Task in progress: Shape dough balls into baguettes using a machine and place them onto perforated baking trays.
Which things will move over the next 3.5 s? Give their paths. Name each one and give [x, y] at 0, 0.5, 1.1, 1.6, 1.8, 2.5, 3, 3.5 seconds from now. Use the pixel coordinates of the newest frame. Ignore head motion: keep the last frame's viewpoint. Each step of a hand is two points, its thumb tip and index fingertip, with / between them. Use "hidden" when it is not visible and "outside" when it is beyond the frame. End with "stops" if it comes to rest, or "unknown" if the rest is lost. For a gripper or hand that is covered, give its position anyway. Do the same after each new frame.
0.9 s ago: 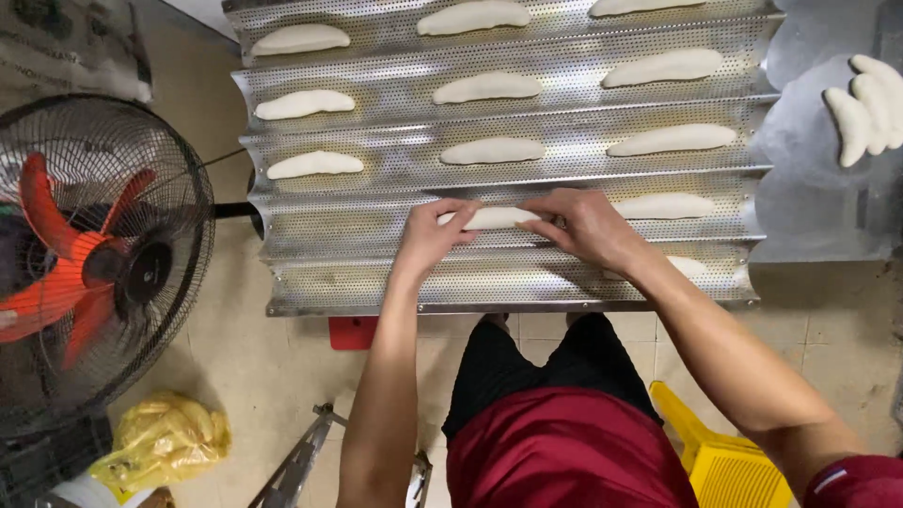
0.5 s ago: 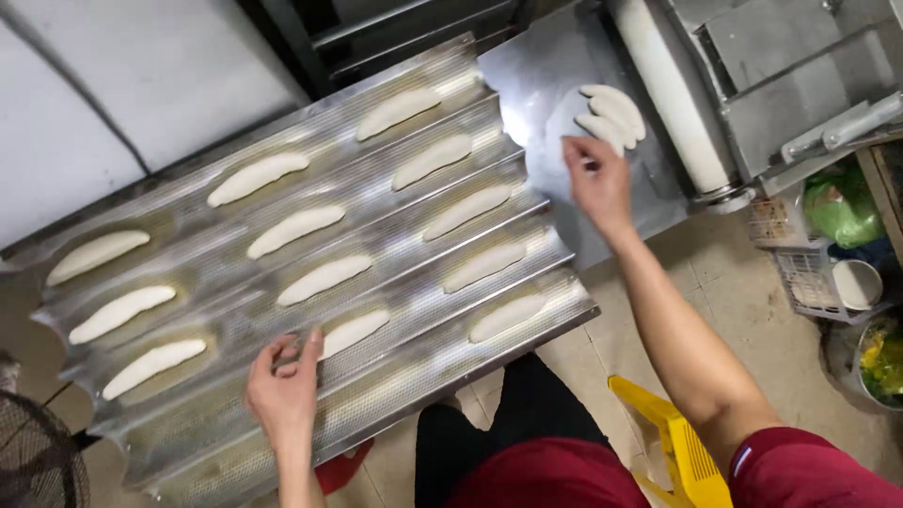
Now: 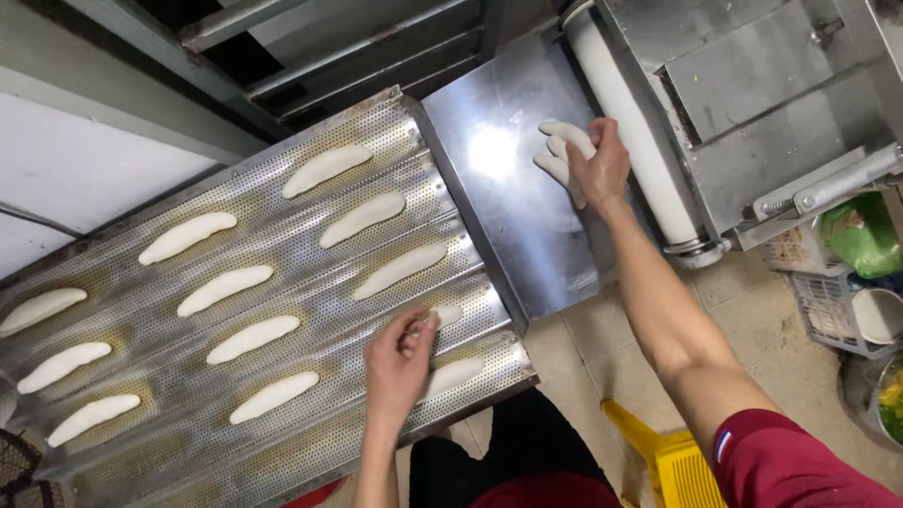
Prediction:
shaped white dough roll: [570, 135] [430, 327] [301, 450] stops
shaped white dough roll: [562, 150] [562, 150] [562, 150] [572, 157] [574, 154] outside outside outside
left hand: [432, 324]/[425, 311] [399, 343]/[409, 318] [263, 465]/[251, 467] [385, 362]/[375, 348] [453, 323]/[446, 307] [127, 481]/[142, 458] [68, 497]/[63, 483] [286, 397]/[283, 381]
right hand: [570, 146]/[594, 127] [458, 330]/[441, 309] [361, 403]/[363, 382] [565, 169]/[589, 158] [564, 160]/[584, 131] [169, 489]/[163, 466] [159, 457]/[138, 447] [562, 188]/[579, 177]

